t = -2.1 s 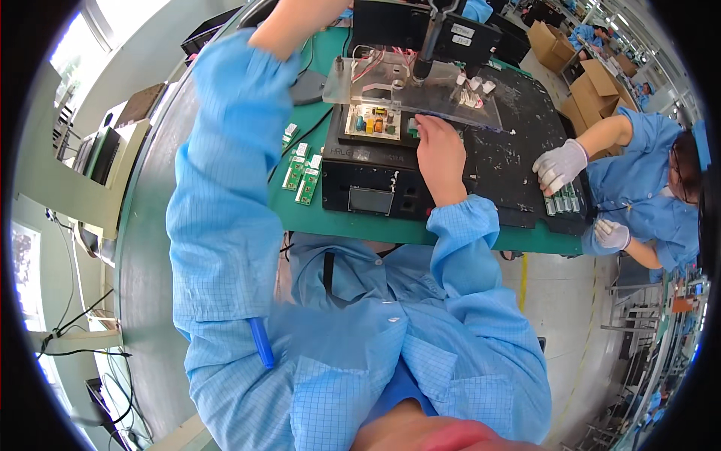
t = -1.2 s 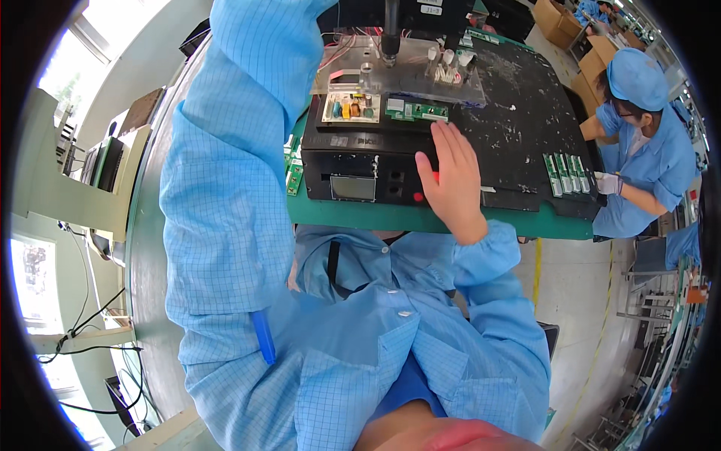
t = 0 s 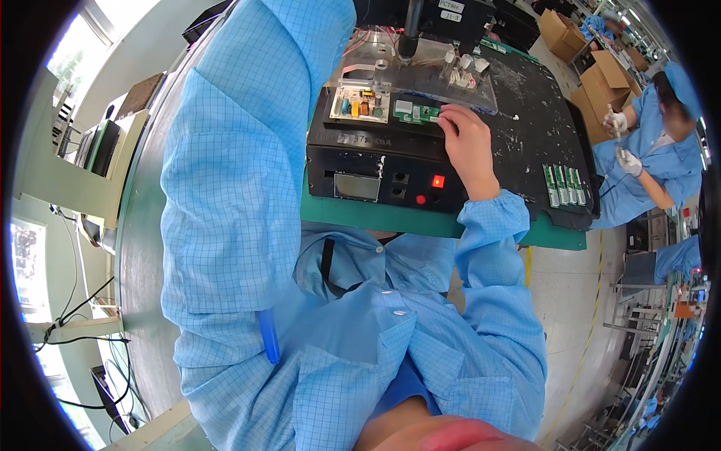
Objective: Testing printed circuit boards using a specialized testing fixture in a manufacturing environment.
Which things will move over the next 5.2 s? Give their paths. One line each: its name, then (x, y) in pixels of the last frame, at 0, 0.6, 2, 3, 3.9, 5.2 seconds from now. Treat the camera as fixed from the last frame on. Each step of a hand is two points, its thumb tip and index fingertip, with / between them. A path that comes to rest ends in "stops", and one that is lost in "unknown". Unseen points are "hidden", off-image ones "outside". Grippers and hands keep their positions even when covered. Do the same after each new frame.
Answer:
left hand: outside outside (407, 101)/(442, 69) (404, 106)/(434, 72) (399, 103)/(433, 72) (398, 103)/(440, 68)
right hand: (442, 119)/(443, 114) (442, 117)/(442, 112) (448, 112)/(469, 58) (437, 130)/(449, 73) (435, 132)/(451, 73) (448, 121)/(472, 65)

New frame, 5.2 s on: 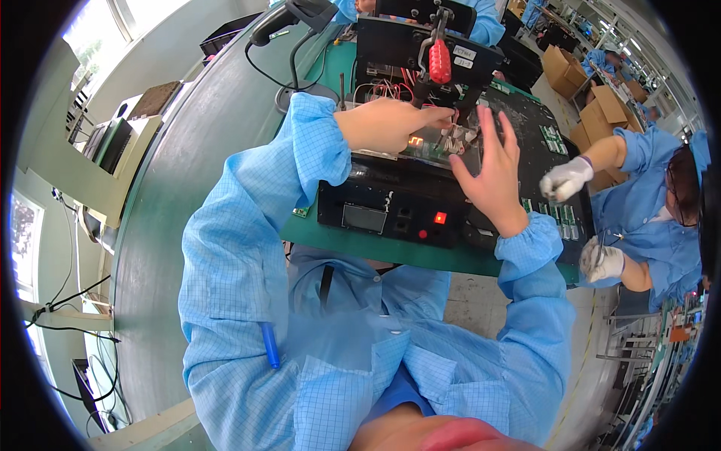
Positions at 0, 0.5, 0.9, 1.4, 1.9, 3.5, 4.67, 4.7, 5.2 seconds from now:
left hand: (409, 142)/(450, 112) (413, 139)/(450, 110) (410, 140)/(446, 109) (407, 139)/(447, 106) (410, 138)/(444, 107) (476, 193)/(477, 158) (480, 195)/(479, 156) (480, 195)/(479, 157) (477, 194)/(484, 159)
right hand: (454, 161)/(480, 110) (445, 165)/(468, 111) (442, 164)/(464, 113) (446, 164)/(462, 113) (452, 166)/(467, 115) (449, 124)/(461, 141) (446, 132)/(451, 128) (446, 132)/(451, 129) (449, 130)/(457, 131)

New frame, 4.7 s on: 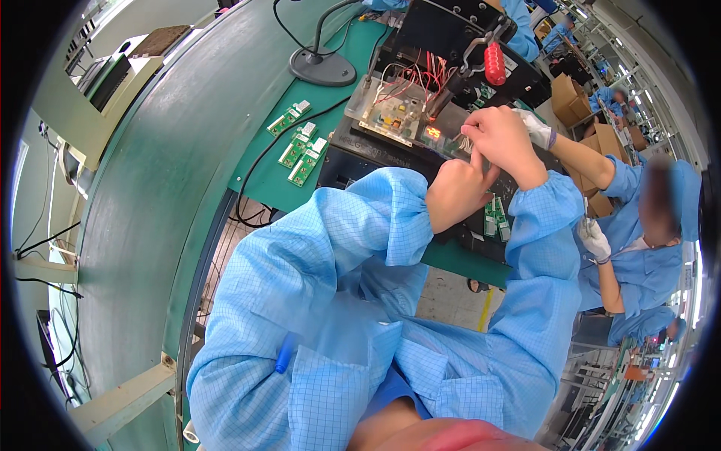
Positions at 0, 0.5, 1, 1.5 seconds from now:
left hand: (482, 198)/(490, 161) (482, 197)/(497, 165) (481, 226)/(492, 201) (476, 225)/(487, 199)

